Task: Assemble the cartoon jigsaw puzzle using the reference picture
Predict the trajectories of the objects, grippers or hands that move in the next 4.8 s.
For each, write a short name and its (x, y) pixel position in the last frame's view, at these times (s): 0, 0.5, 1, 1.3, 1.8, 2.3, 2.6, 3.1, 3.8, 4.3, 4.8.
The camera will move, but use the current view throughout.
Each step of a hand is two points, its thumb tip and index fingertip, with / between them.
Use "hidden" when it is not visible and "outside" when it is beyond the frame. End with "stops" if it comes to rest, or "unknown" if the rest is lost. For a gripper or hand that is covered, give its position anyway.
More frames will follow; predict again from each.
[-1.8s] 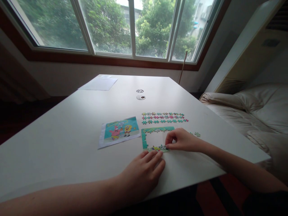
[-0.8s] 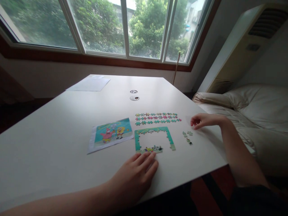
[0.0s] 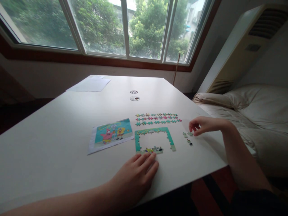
puzzle piece with black patch: (190, 142) (190, 142) (187, 142) (186, 141) (186, 148) (164, 150) stops
left hand: (151, 174)/(157, 165) (151, 172)/(159, 165) (159, 178)/(163, 166) (158, 178)/(163, 166) (158, 177)/(163, 166) (158, 178)/(163, 166) (159, 178)/(164, 165) (147, 157)/(151, 144) (145, 154)/(140, 134) (152, 172)/(158, 153) (165, 173)/(169, 162)
right hand: (195, 136)/(193, 134) (193, 147)/(190, 144) (196, 151)/(189, 144) (187, 145)/(185, 139) (189, 154)/(188, 148) (165, 149)/(165, 148) (164, 147)/(163, 147) (174, 141)/(170, 130) (175, 146)/(167, 129) (190, 130)/(186, 127) (193, 138)/(190, 133)

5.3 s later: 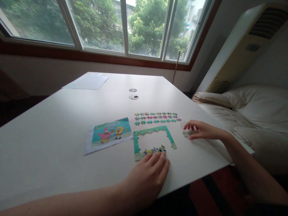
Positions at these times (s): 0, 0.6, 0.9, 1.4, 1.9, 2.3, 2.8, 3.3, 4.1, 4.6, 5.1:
pale green puzzle edge piece: (190, 133) (190, 134) (191, 134) (167, 147) stops
pale green puzzle corner piece: (185, 134) (185, 134) (185, 134) hidden hidden hidden hidden (185, 134) (173, 147) stops
left hand: (163, 177)/(169, 163) (162, 179)/(169, 163) (162, 178)/(169, 162) (164, 178)/(169, 162) (165, 177)/(169, 163) (165, 177)/(168, 163) (164, 178)/(169, 163) (164, 175)/(168, 162) (169, 174)/(170, 164) stops
right hand: (190, 139)/(185, 131) (193, 139)/(189, 133) (192, 139)/(193, 135) (166, 148)/(167, 145) (166, 148)/(168, 146) (166, 148)/(168, 146) (169, 145)/(172, 143) (186, 139)/(182, 133) (173, 147)/(173, 145) (171, 144)/(172, 143) (173, 151)/(170, 146)

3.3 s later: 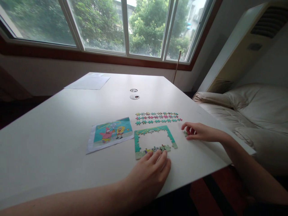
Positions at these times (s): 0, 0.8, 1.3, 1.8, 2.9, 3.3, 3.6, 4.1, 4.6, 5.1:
pale green puzzle corner piece: (186, 134) (174, 146) (173, 146) (173, 146) (174, 145) (174, 145) (174, 145) (174, 146) stops
left hand: (165, 174)/(169, 162) (170, 173)/(172, 163) (170, 172)/(171, 163) (168, 173)/(171, 163) (175, 168)/(175, 149) (175, 167)/(175, 148) (175, 169)/(176, 149) (175, 173)/(176, 150) (136, 145)/(136, 129) (137, 154)/(137, 132)
right hand: (187, 139)/(183, 133) (174, 146)/(174, 145) (172, 144)/(173, 143) (174, 150)/(172, 145) (178, 146)/(175, 143) (178, 146)/(176, 145) (177, 146)/(176, 145) (177, 147)/(176, 145) (178, 134)/(179, 134) (173, 150)/(163, 127)

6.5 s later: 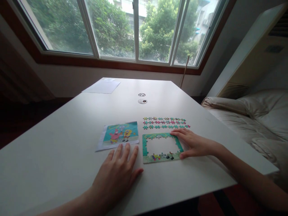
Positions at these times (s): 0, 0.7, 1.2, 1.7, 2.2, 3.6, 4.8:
left hand: (138, 167)/(137, 149) (136, 167)/(137, 149) (136, 166)/(137, 149) (135, 165)/(137, 149) (134, 165)/(136, 149) (144, 160)/(145, 157) (144, 159)/(145, 159)

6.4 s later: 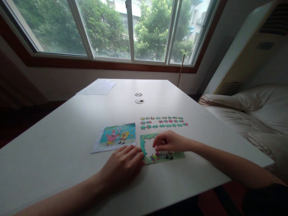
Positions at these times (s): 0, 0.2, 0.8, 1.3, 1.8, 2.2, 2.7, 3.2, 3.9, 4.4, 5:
magenta puzzle piece: (171, 121) (171, 121) (171, 121) (171, 121) (171, 121) (171, 121) (171, 120) (166, 119) (148, 143) (151, 146) (154, 152)
left hand: (142, 160)/(144, 159) (141, 161)/(145, 159) (142, 161)/(144, 158) (142, 160)/(144, 159) (141, 160)/(144, 158) (142, 160)/(145, 158) (141, 160)/(144, 159) (141, 156)/(144, 157) (147, 146)/(146, 152) (144, 149)/(145, 150) (146, 172)/(154, 156)
right hand: (156, 152)/(154, 150) (155, 151)/(153, 148) (155, 152)/(155, 152) (156, 154)/(156, 152) (158, 141)/(159, 141) (171, 120)/(170, 120) (170, 123)/(170, 121) (166, 122)/(164, 120) (150, 146)/(153, 144) (157, 148)/(156, 148) (158, 152)/(159, 154)

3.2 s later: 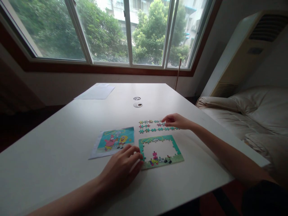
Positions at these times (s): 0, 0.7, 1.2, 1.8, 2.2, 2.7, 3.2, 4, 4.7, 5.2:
magenta puzzle piece: (164, 123) (146, 148) (149, 150) (153, 156) stops
left hand: (140, 161)/(143, 162) (146, 150)/(145, 157) (143, 154)/(144, 155) (145, 177)/(153, 160) (146, 178)/(153, 160) (147, 181)/(152, 169) (143, 182)/(148, 179) (142, 181)/(148, 179) (143, 179)/(148, 167) (144, 179)/(148, 168)
right hand: (165, 126)/(162, 124) (148, 150)/(151, 148) (156, 152)/(155, 153) (157, 156)/(158, 158) (158, 157)/(156, 159) (165, 152)/(162, 154) (182, 158)/(174, 140) (182, 160)/(171, 138) stops

